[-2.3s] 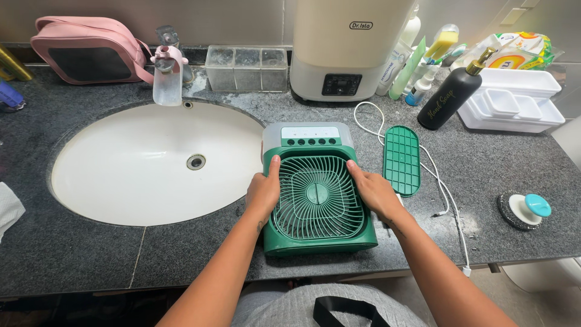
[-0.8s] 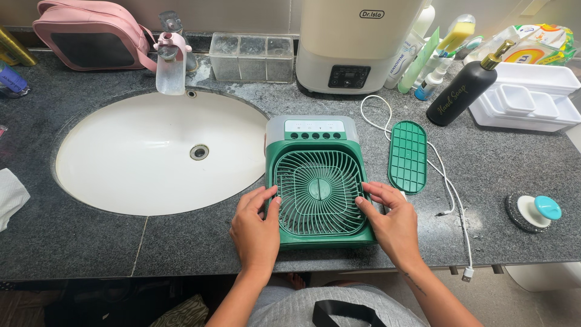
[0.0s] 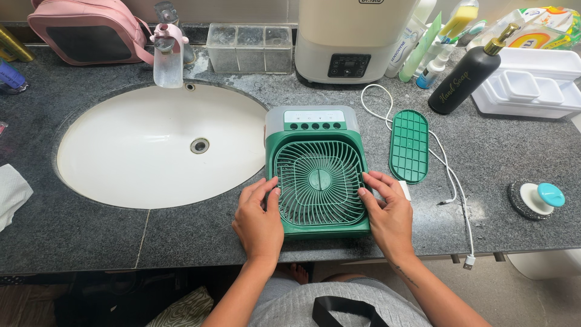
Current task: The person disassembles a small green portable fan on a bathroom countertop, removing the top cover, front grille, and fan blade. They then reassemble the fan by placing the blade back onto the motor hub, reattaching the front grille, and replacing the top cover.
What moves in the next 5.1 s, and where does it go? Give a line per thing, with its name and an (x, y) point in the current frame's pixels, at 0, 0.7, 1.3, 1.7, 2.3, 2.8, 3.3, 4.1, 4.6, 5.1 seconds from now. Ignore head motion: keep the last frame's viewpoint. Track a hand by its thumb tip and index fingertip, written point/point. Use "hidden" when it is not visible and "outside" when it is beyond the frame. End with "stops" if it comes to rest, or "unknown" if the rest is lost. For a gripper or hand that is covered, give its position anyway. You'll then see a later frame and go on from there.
green front fan grille: (320, 180) (319, 179) (320, 179) (320, 180) (319, 180) (319, 180) (319, 177) (355, 152) (354, 153) (362, 144)
left hand: (275, 191)/(275, 182) (276, 191)/(275, 182) (275, 191)/(275, 181) (276, 190)/(276, 181) (275, 192)/(276, 182) (276, 193)/(276, 182) (276, 192)/(280, 187) (268, 141)/(288, 147) (312, 159)/(306, 135) (314, 155)/(307, 132)
right hand: (361, 190)/(363, 175) (357, 191)/(362, 175) (360, 190)/(369, 172) (359, 190)/(365, 170) (357, 190)/(362, 175) (357, 192)/(361, 173) (356, 188)/(362, 166) (406, 168)/(402, 168) (407, 163)/(408, 159) (392, 167)/(395, 149)

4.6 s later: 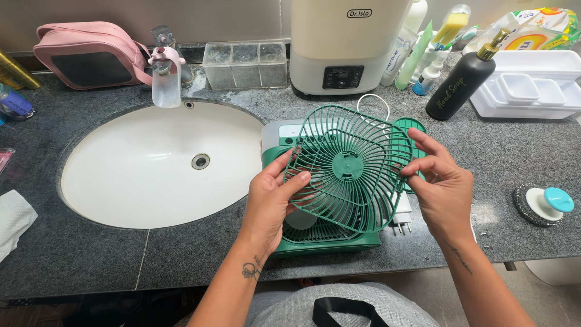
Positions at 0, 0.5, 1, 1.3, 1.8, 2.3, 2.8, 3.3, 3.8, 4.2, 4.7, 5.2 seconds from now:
green front fan grille: (348, 166) (357, 156) (435, 140) (415, 147) (400, 149) stops
left hand: (307, 174)/(301, 150) (309, 170)/(303, 147) (302, 186)/(302, 171) (299, 193)/(301, 178) (295, 194)/(299, 182) (294, 194)/(299, 182) (293, 194)/(298, 183) (299, 206)/(303, 193) (301, 207)/(303, 194) (300, 208)/(304, 196) (299, 208)/(303, 196) (291, 199)/(283, 176)
right hand: (403, 173)/(402, 169) (389, 178)/(391, 160) (465, 158)/(460, 150) (417, 166)/(407, 161) (403, 183)/(388, 165) (396, 182)/(385, 165) (364, 192)/(370, 169) (361, 198)/(364, 172) (350, 199)/(351, 160) (335, 208)/(313, 173) (325, 222)/(307, 178) (315, 215)/(300, 180)

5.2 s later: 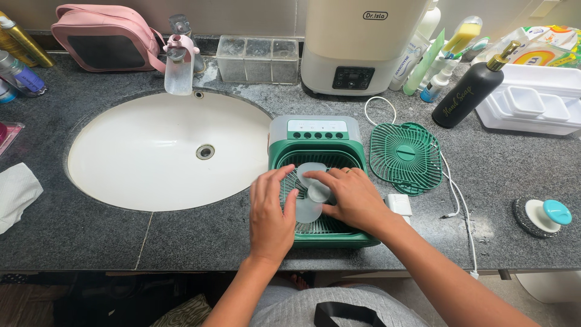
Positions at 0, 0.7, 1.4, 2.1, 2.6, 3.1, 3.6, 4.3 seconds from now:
left hand: (297, 191)/(291, 167) (281, 198)/(277, 168) (280, 198)/(280, 170) (281, 199)/(285, 176) (281, 199)/(286, 176) (282, 197)/(289, 181) stops
right hand: (319, 209)/(306, 173) (320, 208)/(309, 173) (327, 206)/(299, 181) (324, 206)/(297, 185) (328, 208)/(299, 180) (325, 205)/(305, 196) stops

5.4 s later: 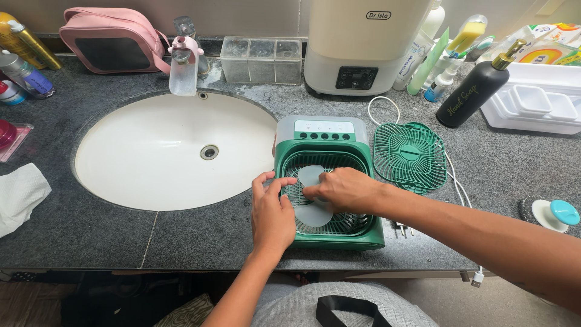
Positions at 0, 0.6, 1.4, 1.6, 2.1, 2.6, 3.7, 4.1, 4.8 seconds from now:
translucent three-blade fan propeller: (322, 193) (322, 195) (323, 194) (323, 194) (357, 138) (403, 152) (341, 182) (345, 179) (339, 177)
left hand: (284, 198)/(293, 184) (285, 198)/(293, 184) (285, 199)/(293, 185) (286, 199)/(294, 184) (281, 198)/(289, 184) (284, 200)/(290, 183) (323, 184)/(333, 178) (312, 188)/(321, 185) (312, 190)/(308, 174)
right hand: (327, 206)/(309, 192) (327, 206)/(310, 194) (330, 209)/(311, 196) (330, 208)/(313, 196) (341, 154)/(338, 135) (436, 138)/(381, 125) (352, 199)/(360, 144) (370, 177)/(384, 145) (364, 181)/(358, 167)

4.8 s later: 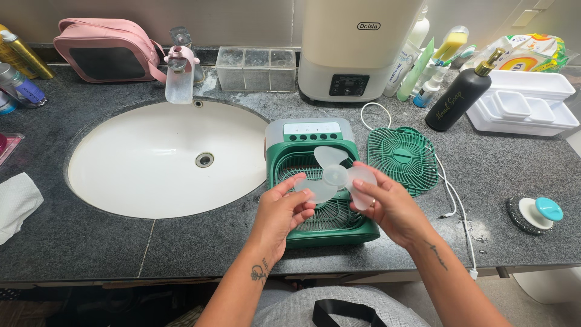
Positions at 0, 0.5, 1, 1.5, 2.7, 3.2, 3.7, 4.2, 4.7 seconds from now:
green portable fan body: (319, 183) (319, 183) (319, 183) (319, 183) (319, 182) (334, 149) (335, 193) (333, 205) (324, 218)
translucent three-blade fan propeller: (335, 176) (348, 171) (400, 130) (422, 152) (413, 159) stops
left hand: (308, 192)/(303, 176) (305, 177)/(305, 161) (316, 173)/(314, 155) (298, 186)/(299, 174) (282, 188)/(281, 197) (289, 186)/(277, 156) (289, 185)/(273, 164) (291, 198)/(273, 178) (280, 207)/(269, 192)
right hand: (358, 182)/(352, 169) (378, 185)/(373, 174) (413, 162)/(412, 151) (439, 169)/(435, 167) (356, 191)/(353, 192) (379, 189)/(376, 153) (368, 190)/(387, 171) (367, 196)/(382, 181) (368, 209)/(367, 191)

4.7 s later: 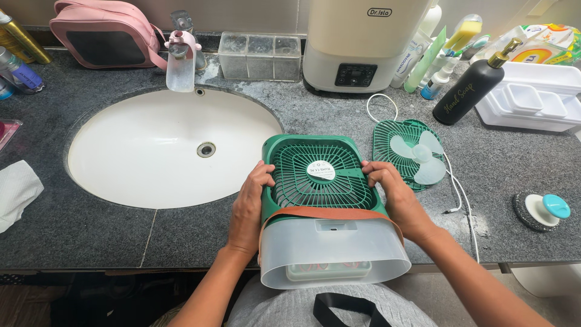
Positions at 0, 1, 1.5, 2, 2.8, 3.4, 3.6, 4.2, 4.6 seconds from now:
left hand: (282, 198)/(271, 184) (274, 204)/(266, 191) (276, 206)/(267, 191) (278, 208)/(266, 192) (278, 207)/(264, 183) (278, 208)/(266, 186) (277, 207)/(267, 184) (273, 208)/(274, 177) (95, 190)/(74, 178)
right hand: (371, 202)/(370, 184) (328, 212)/(312, 175) (325, 212)/(308, 184) (318, 187)/(303, 171) (345, 220)/(325, 148) (330, 182)/(327, 159) (330, 179)/(330, 161) (327, 168)/(325, 160) (329, 174)/(326, 157)

